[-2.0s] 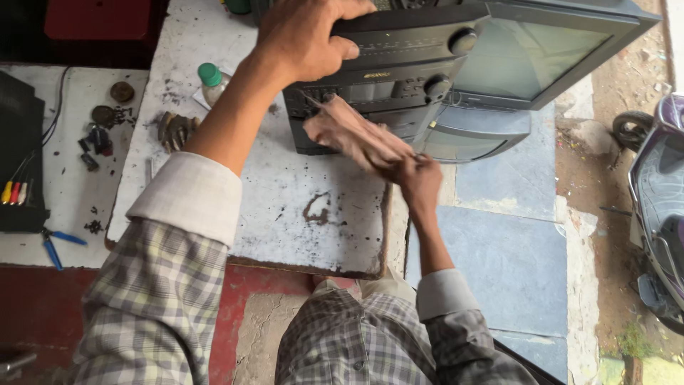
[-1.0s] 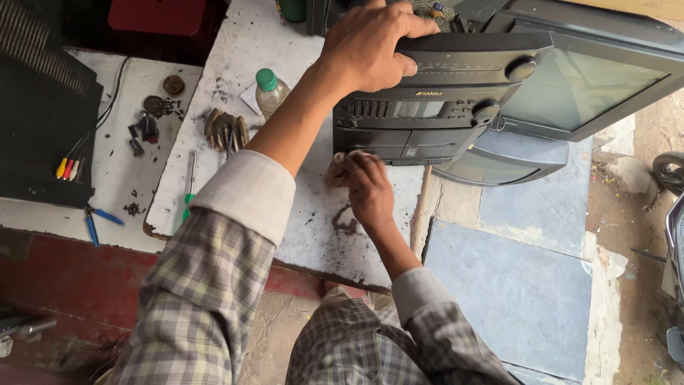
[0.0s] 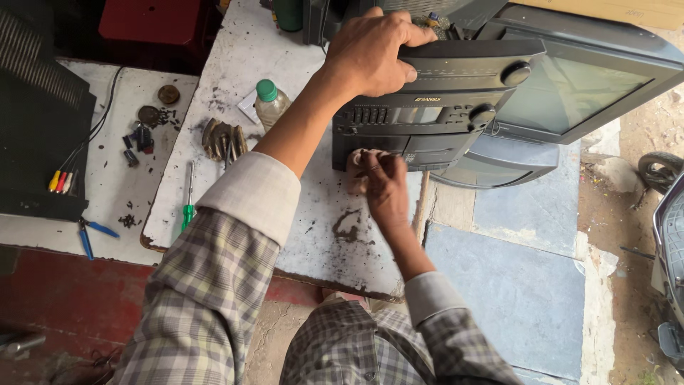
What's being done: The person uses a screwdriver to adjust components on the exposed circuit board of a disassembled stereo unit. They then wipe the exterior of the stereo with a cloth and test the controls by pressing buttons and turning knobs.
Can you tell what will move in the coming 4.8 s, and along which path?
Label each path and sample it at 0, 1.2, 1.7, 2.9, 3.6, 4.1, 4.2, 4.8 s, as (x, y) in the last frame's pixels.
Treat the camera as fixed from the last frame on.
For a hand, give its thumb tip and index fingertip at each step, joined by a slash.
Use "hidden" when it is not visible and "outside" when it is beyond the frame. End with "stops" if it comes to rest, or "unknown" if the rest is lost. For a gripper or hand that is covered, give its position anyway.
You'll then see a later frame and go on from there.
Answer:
black Sansui stereo unit: (423, 103) (419, 103) (438, 108) (378, 204) stops
pinkish-brown cloth: (361, 168) (332, 167) (480, 207) hidden (465, 209) (469, 222) (480, 202) (284, 300)
left hand: (408, 79)/(432, 36) (409, 77)/(429, 34) (423, 103)/(440, 64) (369, 297)/(369, 274) (350, 304)/(362, 280) (348, 302)/(359, 279) (348, 307)/(357, 287) (245, 300)/(262, 300)
right hand: (364, 173)/(359, 153) (335, 180)/(330, 171) (513, 185)/(503, 198) (559, 222)/(555, 203) (547, 162)/(543, 154) (492, 212)/(488, 205) (511, 194)/(517, 190) (306, 363)/(272, 316)

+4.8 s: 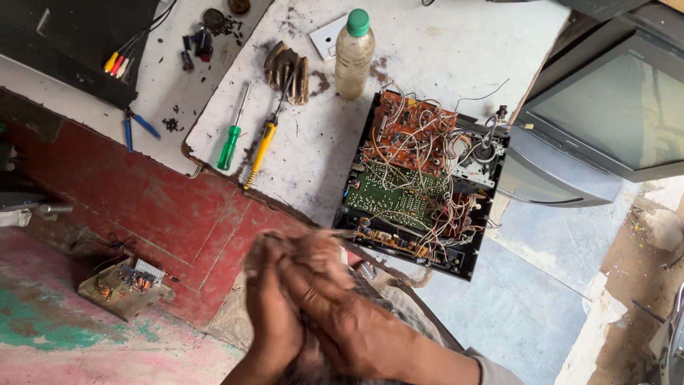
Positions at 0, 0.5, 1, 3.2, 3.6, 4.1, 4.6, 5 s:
pinkish-brown cloth: (305, 255) (232, 224) (269, 234) hidden hidden hidden hidden hidden
plastic bottle with green cap: (354, 57) (354, 57) (354, 57) (354, 57) (373, 55) outside outside outside
white cassette tape: (326, 40) (326, 40) (326, 40) (326, 40) (326, 40) (326, 40) (326, 40) (407, 59)
left hand: (266, 242)/(282, 246) (226, 255)/(238, 228) (255, 244)/(275, 209) outside (387, 84)/(380, 48) outside (389, 2)/outside (394, 86)/(392, 57)
right hand: (311, 323)/(290, 268) (250, 314)/(231, 243) (274, 284)/(252, 236) (520, 270)/(523, 257) (516, 291)/(520, 284) (524, 317)/(530, 309) (510, 299)/(513, 291) (518, 303)/(500, 294)

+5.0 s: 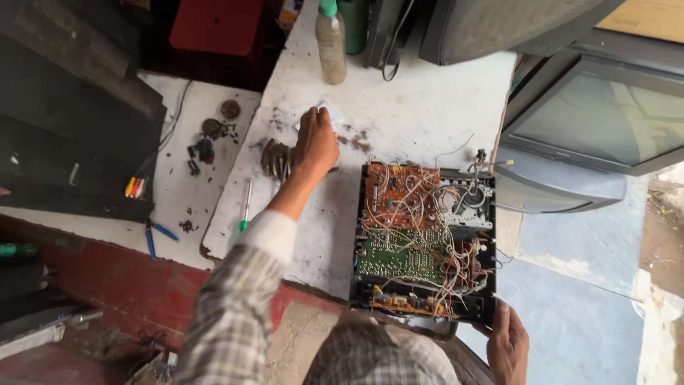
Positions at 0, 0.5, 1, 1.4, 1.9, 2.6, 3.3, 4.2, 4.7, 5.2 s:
black Sansui stereo unit: (425, 244) (425, 244) (425, 244) (425, 244) (408, 262) (394, 150) (393, 144) (405, 147) (411, 156) (411, 153)
white cassette tape: (326, 115) (304, 139) (411, 379) (486, 363) outside (445, 309) (444, 293) (477, 270) (426, 216) (433, 216)
left hand: (330, 134)/(321, 110) (315, 158)/(293, 119) outside/(444, 357) (326, 304)/(314, 284) (338, 324)/(324, 291) (294, 89)/(298, 114) (293, 76)/(296, 101) (307, 70)/(307, 99) (314, 90)/(310, 117) (313, 89)/(309, 116)
right hand: (505, 304)/(490, 299) (498, 325)/(504, 314) (422, 382)/(411, 361) (490, 312)/(470, 299) (497, 329)/(475, 321) (450, 260)/(445, 216) (456, 247)/(453, 206) (509, 262)/(487, 259) (457, 209)/(448, 206) (457, 219)/(476, 178)

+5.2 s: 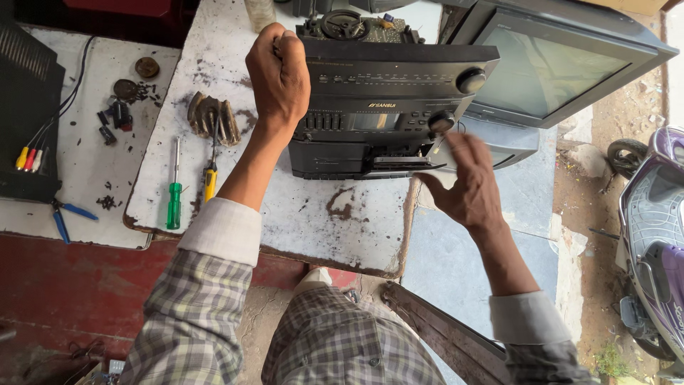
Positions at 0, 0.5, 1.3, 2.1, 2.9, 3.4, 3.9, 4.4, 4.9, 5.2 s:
black Sansui stereo unit: (381, 107) (379, 106) (382, 107) (384, 105) (390, 107) (390, 107) (375, 134) (393, 116) (379, 119) (356, 110)
left hand: (288, 34)/(284, 63) (288, 34)/(283, 64) (289, 31)/(286, 61) (292, 36)/(288, 65) (297, 40)/(291, 68) (297, 43)/(295, 70) (281, 138)/(288, 146) (317, 124)/(313, 135) outside outside
right hand: (423, 172)/(440, 128) (408, 144)/(429, 127) (404, 179)/(431, 138) (439, 142)/(449, 140) (425, 172)/(438, 138) (411, 163)/(423, 164) outside (380, 73)/(363, 62) (395, 124)/(370, 68) (354, 160)/(338, 33)

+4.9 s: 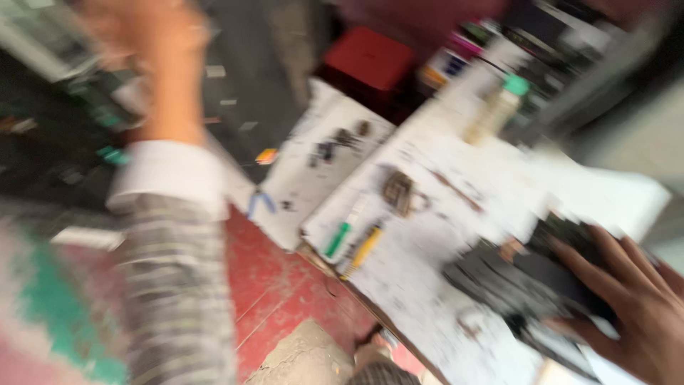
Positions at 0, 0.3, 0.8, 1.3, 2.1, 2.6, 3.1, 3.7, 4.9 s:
black Sansui stereo unit: (540, 289) (558, 303) (602, 346) (611, 321) (603, 321) (604, 323) (610, 316) (611, 311) (616, 310)
pinkish-brown cloth: hidden hidden outside (585, 384) (525, 331) (571, 372) (521, 332) hidden outside
left hand: (275, 12)/(258, 15) (381, 33)/(381, 30) (671, 339)/(670, 277) (612, 250)/(570, 247) (601, 247)/(574, 248) (596, 253)/(573, 251) (592, 257)/(567, 256) (599, 256)/(577, 253) (599, 241)/(580, 240)
right hand: (557, 309)/(566, 250) (527, 347)/(583, 240) outside outside (547, 340)/(549, 346) outside outside outside outside

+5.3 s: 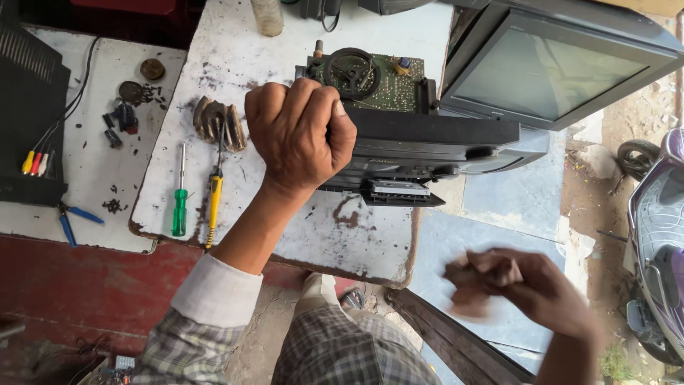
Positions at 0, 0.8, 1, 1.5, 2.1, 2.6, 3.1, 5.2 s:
black Sansui stereo unit: (390, 134) (392, 140) (393, 140) (398, 140) (399, 143) (396, 147) (391, 142) (390, 143)
pinkish-brown cloth: (478, 280) (344, 217) (358, 238) stops
left hand: (341, 100)/(333, 103) (335, 94)/(328, 99) (341, 92)/(328, 101) (349, 87)/(338, 99) (351, 66)/(343, 74) (353, 56)/(343, 66) (343, 54)/(344, 50) (349, 51)/(340, 55)
right hand: (486, 287)/(476, 267) (355, 243)/(362, 234) (387, 227)/(411, 214) (403, 176)/(439, 168) (386, 198)/(450, 169) (383, 202)/(439, 180) (408, 195)/(423, 173) (409, 191)/(423, 170)

